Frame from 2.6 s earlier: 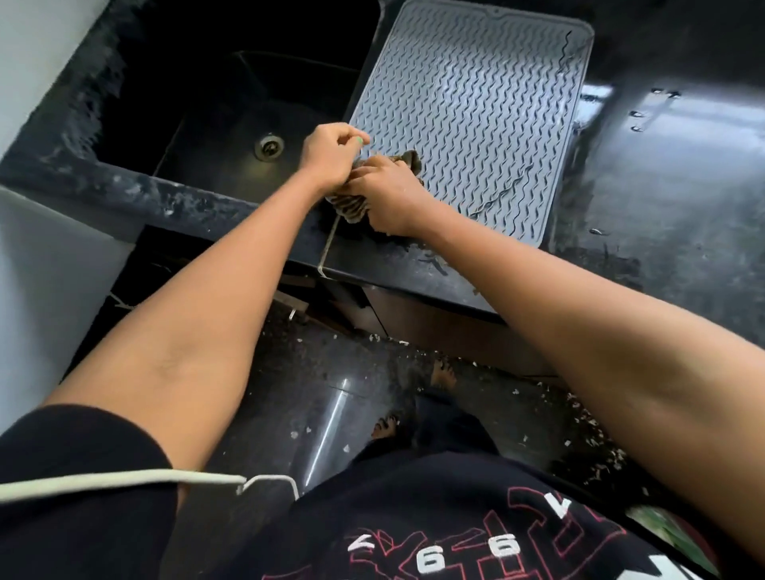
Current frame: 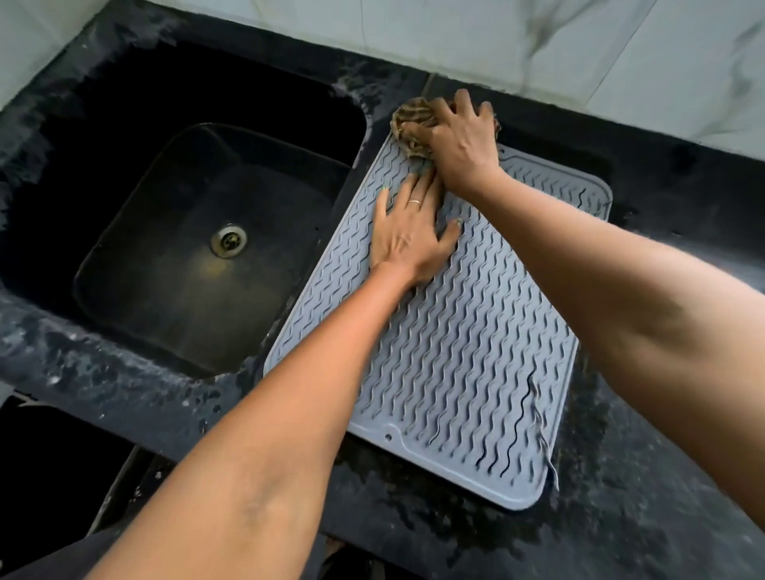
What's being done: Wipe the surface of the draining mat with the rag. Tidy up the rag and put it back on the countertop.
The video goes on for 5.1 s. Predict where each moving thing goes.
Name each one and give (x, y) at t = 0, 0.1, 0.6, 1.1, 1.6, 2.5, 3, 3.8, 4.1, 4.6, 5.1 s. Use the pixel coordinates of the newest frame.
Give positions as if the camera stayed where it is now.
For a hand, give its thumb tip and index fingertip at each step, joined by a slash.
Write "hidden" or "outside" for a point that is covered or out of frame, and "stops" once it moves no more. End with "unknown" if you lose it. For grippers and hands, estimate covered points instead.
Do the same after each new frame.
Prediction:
brown checked rag: (433, 127) (435, 120) (498, 180) (458, 233) (417, 255) (470, 307) (532, 272) (543, 447) (563, 572) outside outside
left hand: (455, 217)/(435, 171) (455, 219)/(434, 171) (444, 159)/(449, 168) (422, 137)/(490, 187) (428, 164)/(467, 188) (501, 242)/(497, 193) (429, 278)/(399, 157) unknown
right hand: (431, 141)/(410, 126) (437, 142)/(415, 121) (508, 182)/(490, 166) (521, 203)/(522, 168) (485, 342)/(531, 280) (600, 218)/(576, 160) unknown

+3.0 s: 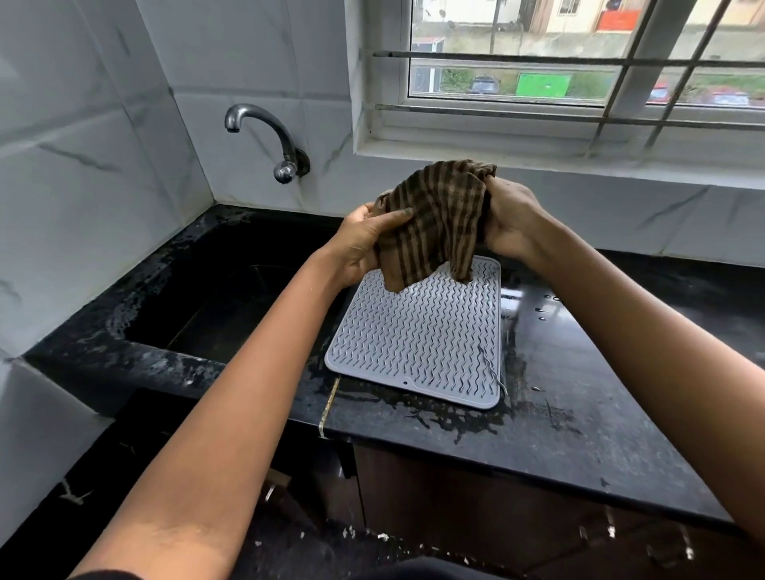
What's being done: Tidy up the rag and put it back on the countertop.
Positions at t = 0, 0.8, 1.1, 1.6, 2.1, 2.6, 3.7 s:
brown checked rag: (433, 221) (440, 244) (457, 282) (449, 301) (413, 265) (461, 280) (536, 454)
left hand: (411, 214)/(399, 208) (432, 220)/(417, 223) (450, 263)/(452, 235) (465, 242)/(453, 247) (426, 183)/(427, 188) (424, 234)/(431, 229) (531, 491)/(529, 408)
right hand: (469, 173)/(449, 185) (475, 188)/(459, 204) (464, 209)/(460, 217) (457, 202)/(460, 224) (450, 245)/(449, 245) (479, 270)/(482, 250) (531, 487)/(539, 428)

